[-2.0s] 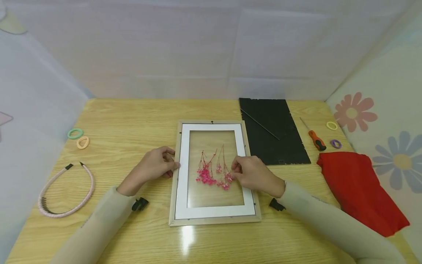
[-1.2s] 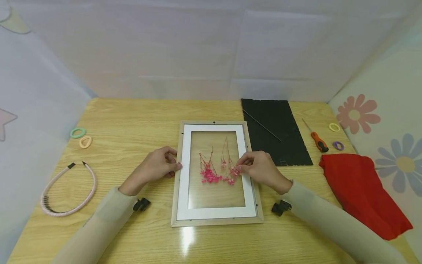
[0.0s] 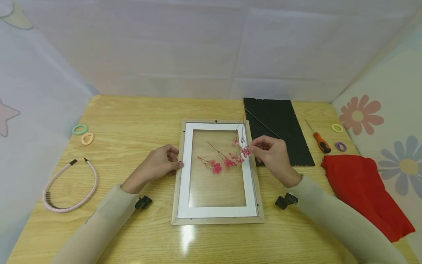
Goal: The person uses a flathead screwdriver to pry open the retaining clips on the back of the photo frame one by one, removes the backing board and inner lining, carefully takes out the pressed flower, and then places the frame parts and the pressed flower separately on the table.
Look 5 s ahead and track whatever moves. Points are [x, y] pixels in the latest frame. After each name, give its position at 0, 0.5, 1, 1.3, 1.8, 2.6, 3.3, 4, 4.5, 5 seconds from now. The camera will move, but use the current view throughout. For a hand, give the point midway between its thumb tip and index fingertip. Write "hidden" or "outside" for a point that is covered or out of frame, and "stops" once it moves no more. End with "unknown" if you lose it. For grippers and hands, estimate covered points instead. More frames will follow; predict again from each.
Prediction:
large pale pink pressed flower sprig: [242, 144] [256, 138] [275, 148] [276, 160] [272, 181] stops
bright pink pressed flower sprig: [226, 159] [226, 159] [226, 159] [226, 159] [226, 159] [226, 159] [228, 158] [231, 152] [248, 145] [276, 149]
right hand: [244, 148] [259, 140] [279, 148] [278, 160] [274, 178] [234, 160] [224, 165] [231, 158] [247, 152] [276, 158]

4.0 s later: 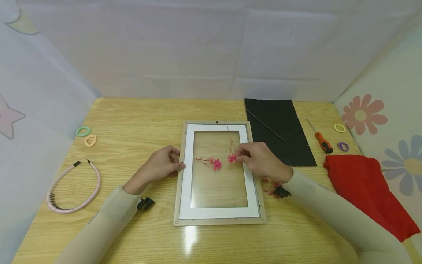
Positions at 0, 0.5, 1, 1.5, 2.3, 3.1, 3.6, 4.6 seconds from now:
bright pink pressed flower sprig: [232, 153] [248, 146] [276, 149] [287, 170] [281, 180] hidden hidden hidden
small pink pressed flower sprig: [213, 162] [213, 162] [213, 162] [213, 162] [213, 162] [212, 162] [212, 164] [232, 144]
right hand: [232, 159] [248, 153] [277, 159] [287, 179] [280, 183] [213, 160] [212, 163] [234, 145]

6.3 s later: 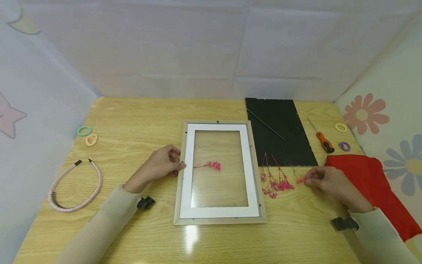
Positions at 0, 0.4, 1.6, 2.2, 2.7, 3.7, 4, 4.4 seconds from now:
small pink pressed flower sprig: [212, 165] [212, 165] [210, 169] [220, 159] [279, 140] [307, 176] stops
right hand: [301, 181] [292, 154] [211, 172] [219, 163] [277, 147] [303, 175] [265, 183] [232, 221]

